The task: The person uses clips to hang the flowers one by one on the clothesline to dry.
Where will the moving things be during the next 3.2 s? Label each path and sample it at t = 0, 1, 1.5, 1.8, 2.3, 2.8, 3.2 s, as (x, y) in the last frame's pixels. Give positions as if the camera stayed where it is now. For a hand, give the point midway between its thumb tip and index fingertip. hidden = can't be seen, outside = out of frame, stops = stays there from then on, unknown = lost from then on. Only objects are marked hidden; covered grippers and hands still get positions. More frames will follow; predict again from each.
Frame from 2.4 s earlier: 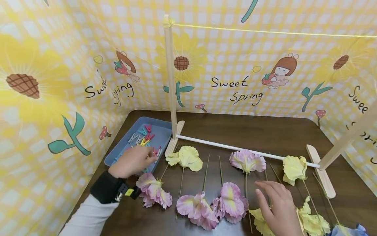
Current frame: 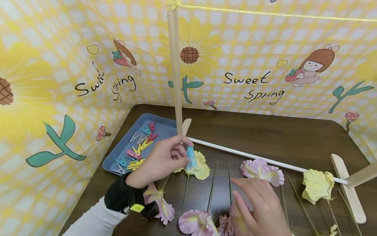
light blue clothespin: (191, 157) (229, 175) (242, 180) (243, 182) (246, 184) (240, 126) (228, 16)
pink flower with stem: (159, 203) (159, 203) (159, 203) (157, 206) (154, 207) (180, 124) (180, 106)
left hand: (185, 154) (182, 160) (166, 174) (164, 173) (154, 168) (181, 85) (183, 69)
right hand: (227, 185) (227, 180) (242, 181) (242, 183) (245, 183) (241, 125) (229, 10)

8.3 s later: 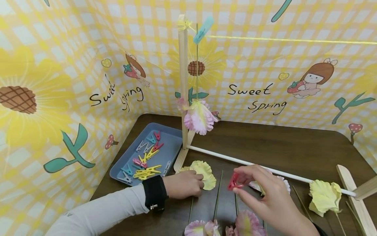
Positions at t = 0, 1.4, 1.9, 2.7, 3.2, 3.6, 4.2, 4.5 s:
red clothespin: (235, 181) (246, 182) (246, 181) (246, 182) (247, 180) (259, 163) (250, 79) (245, 28)
yellow flower with stem: (201, 175) (189, 212) (185, 211) (184, 211) (197, 199) (212, 177) (218, 125) (214, 118)
left hand: (190, 194) (182, 195) (181, 186) (182, 187) (198, 190) (214, 144) (217, 90) (216, 87)
right hand: (228, 179) (239, 180) (240, 179) (239, 179) (240, 177) (254, 160) (244, 76) (241, 27)

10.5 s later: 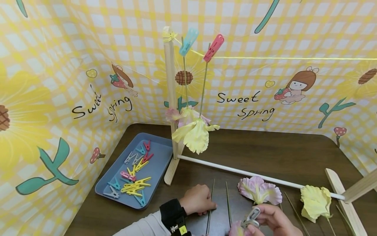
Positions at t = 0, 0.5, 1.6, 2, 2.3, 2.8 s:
gray clothespin: (251, 218) (253, 216) (268, 182) (261, 115) (249, 67) hidden
pink flower with stem: hidden (192, 231) (224, 180) (223, 153) (221, 145) hidden
left hand: (206, 208) (208, 203) (226, 137) (221, 107) (216, 100) unknown
right hand: (243, 215) (245, 214) (259, 179) (250, 113) (241, 65) unknown

